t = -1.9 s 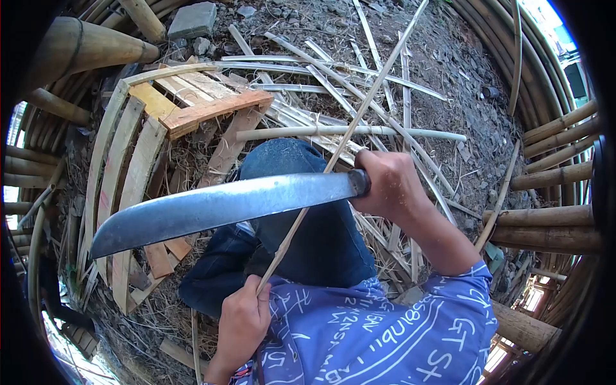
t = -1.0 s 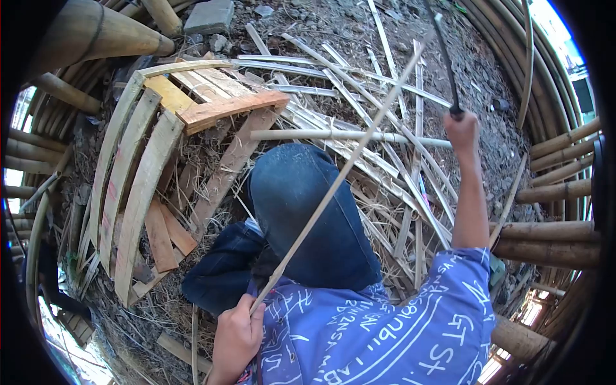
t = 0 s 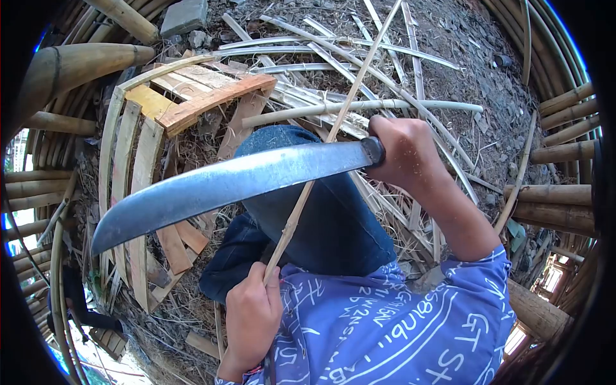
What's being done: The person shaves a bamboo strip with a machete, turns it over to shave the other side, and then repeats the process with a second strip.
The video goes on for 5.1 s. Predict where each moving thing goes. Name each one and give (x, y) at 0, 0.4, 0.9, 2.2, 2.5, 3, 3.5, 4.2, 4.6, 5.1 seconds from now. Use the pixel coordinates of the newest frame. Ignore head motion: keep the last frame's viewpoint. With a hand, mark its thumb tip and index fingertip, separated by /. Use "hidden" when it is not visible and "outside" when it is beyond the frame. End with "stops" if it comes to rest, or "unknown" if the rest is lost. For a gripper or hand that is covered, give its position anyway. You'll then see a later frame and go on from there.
machete: (245, 177) (274, 67) (362, 23) (445, 14) (428, 40) (389, 33) (461, 52) (388, 42) (435, 43) (375, 35)
flat bamboo strip: (335, 133) (326, 146) (323, 146) (324, 167) (322, 160) (314, 183) (323, 170) (304, 165) (317, 173) (307, 139)
left hand: (275, 266)/(268, 282) (272, 274)/(266, 288) (264, 293)/(260, 307) (231, 334)/(232, 335) (227, 324)/(225, 327) (210, 336)/(197, 323) (199, 328)/(192, 312) (211, 341)/(212, 336) (207, 340)/(207, 335) (215, 306)/(218, 322)
right hand: (366, 151)/(380, 139) (395, 97)/(404, 97) (420, 62)/(422, 67) (441, 72)/(445, 82) (422, 105)/(426, 112) (432, 79)/(435, 85) (433, 107)/(435, 119) (410, 81)/(413, 82) (430, 111)/(432, 119) (382, 127)/(392, 134)

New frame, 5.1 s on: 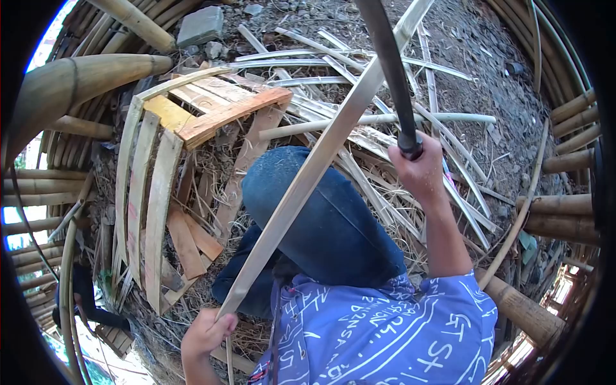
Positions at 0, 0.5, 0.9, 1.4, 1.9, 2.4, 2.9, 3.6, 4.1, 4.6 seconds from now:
machete: (387, 53) (221, 135) (259, 103) (238, 161) (244, 164) (268, 84) (337, 53) (411, 37) (410, 40) (385, 27)
flat bamboo strip: (322, 154) (325, 170) (323, 178) (320, 187) (308, 195) (304, 181) (301, 177) (291, 177) (302, 160) (301, 156)
left hand: (228, 311)/(230, 326) (286, 261)/(279, 284) (302, 258)/(293, 281) (304, 256)/(299, 280) (301, 261)/(299, 282) (295, 267)/(289, 292) (282, 296)/(279, 315) (251, 345)/(252, 356) (230, 322)/(233, 322) (217, 299)/(210, 310)
right hand: (394, 145)/(403, 152) (359, 173)/(368, 164) (378, 134)/(384, 133) (365, 180)/(376, 179) (357, 158)/(364, 146) (371, 107)/(379, 107) (379, 80)/(383, 77) (417, 73)/(422, 79) (401, 120)/(408, 125) (381, 148)/(391, 151)

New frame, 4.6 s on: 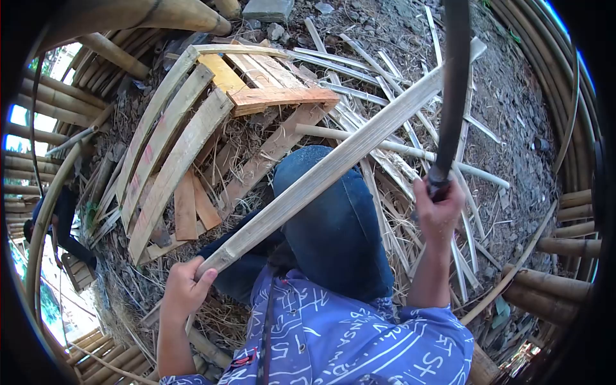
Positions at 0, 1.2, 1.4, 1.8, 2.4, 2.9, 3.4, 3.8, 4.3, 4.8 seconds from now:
machete: (456, 77) (299, 109) (298, 103) (282, 118) (433, 92) (325, 96) (313, 122) (302, 163) (282, 207) (342, 98)
flat bamboo strip: (342, 159) (343, 208) (338, 209) (332, 211) (327, 206) (348, 188) (334, 147) (357, 185) (378, 185) (377, 169)
left hand: (216, 268)/(201, 277) (340, 227)/(306, 231) (338, 224)/(305, 228) (343, 222)/(310, 224) (323, 224)/(292, 230) (316, 232)/(286, 235) (216, 276)/(189, 270) (192, 281)/(170, 273) (295, 267)/(270, 243) (308, 259)/(302, 258)
right hand: (417, 176)/(425, 181) (379, 201)/(386, 187) (380, 201)/(386, 187) (381, 195)/(388, 184) (431, 159)/(432, 158) (411, 170)/(416, 170) (413, 180)/(425, 166) (412, 191)/(433, 145) (400, 208)/(415, 156) (428, 190)/(441, 184)

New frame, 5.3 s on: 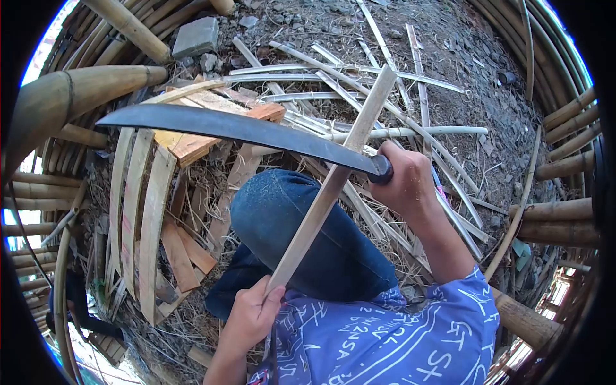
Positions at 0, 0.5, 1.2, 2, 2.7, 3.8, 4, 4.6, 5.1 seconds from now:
machete: (250, 130) (250, 141) (292, 95) (400, 79) (371, 83) (276, 111) (254, 118) (213, 159) (339, 54)
flat bamboo strip: (332, 188) (325, 197) (322, 201) (335, 187) (310, 206) (307, 211) (302, 211) (299, 210) (313, 176)
left hand: (281, 284)/(282, 291) (283, 289)/(274, 299) (282, 292)/(285, 303) (286, 293)/(286, 310) (295, 268)/(284, 292) (282, 263)/(269, 275) (279, 256)/(267, 274) (272, 267)/(263, 274) (262, 296)/(256, 299)
right hand: (375, 168)/(384, 158) (371, 157)/(376, 151) (389, 132)/(397, 130) (413, 141)/(419, 148) (330, 162)/(341, 160) (343, 223)/(352, 217) (338, 219)/(338, 208) (348, 187)/(352, 173) (395, 117)/(399, 117)

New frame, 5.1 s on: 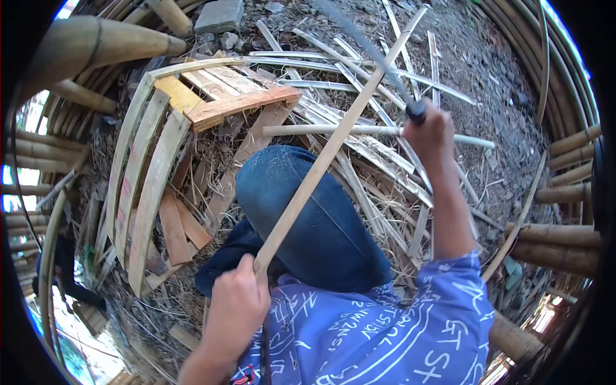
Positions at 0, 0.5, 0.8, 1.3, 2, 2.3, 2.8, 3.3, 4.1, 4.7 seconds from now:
machete: (366, 45) (246, 112) (244, 149) (255, 132) (322, 34) (354, 25) (337, 33) (293, 162) (349, 40) (434, 37)
flat bamboo strip: (329, 154) (348, 140) (331, 136) (311, 153) (312, 149) (311, 153) (322, 153) (323, 157) (297, 158) (324, 183)
left hand: (262, 270)/(254, 273) (274, 247)/(266, 255) (278, 247)/(269, 259) (272, 262)/(267, 273) (272, 280)/(270, 287) (260, 294)/(258, 300) (250, 303)/(249, 304) (241, 322)/(242, 327) (242, 329)/(244, 333) (234, 331)/(236, 334)
right hand: (412, 112)/(415, 112) (371, 179)/(379, 171) (367, 163)/(378, 144) (370, 138)/(387, 124) (417, 85)/(421, 87) (429, 78)/(432, 78) (424, 93)/(427, 97) (400, 149)/(412, 140) (442, 99)/(445, 103) (454, 98)/(458, 96)

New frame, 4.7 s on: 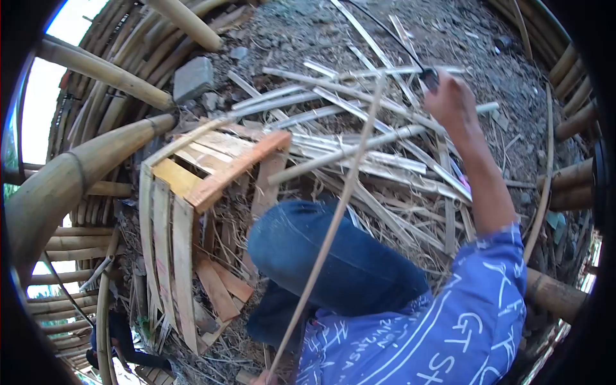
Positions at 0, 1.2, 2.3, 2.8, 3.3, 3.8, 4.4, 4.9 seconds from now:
machete: (385, 29) (242, 237) (281, 114) (294, 121) (283, 122) (275, 183) (329, 57) (337, 61)
flat bamboo strip: (337, 217) (325, 192) (322, 196) (320, 202) (324, 192) hidden hidden hidden
left hand: (284, 370)/(287, 372) (296, 325)/(292, 340) (294, 358)/(293, 369) (298, 361)/(296, 372) (290, 361)/(287, 362) unknown
right hand: (432, 86)/(436, 82) (364, 221)/(364, 208) (388, 90)/(390, 86) (399, 104)/(401, 102) (408, 133)/(410, 127) (397, 159)/(401, 149) (431, 90)/(431, 87) (425, 89)/(429, 87)

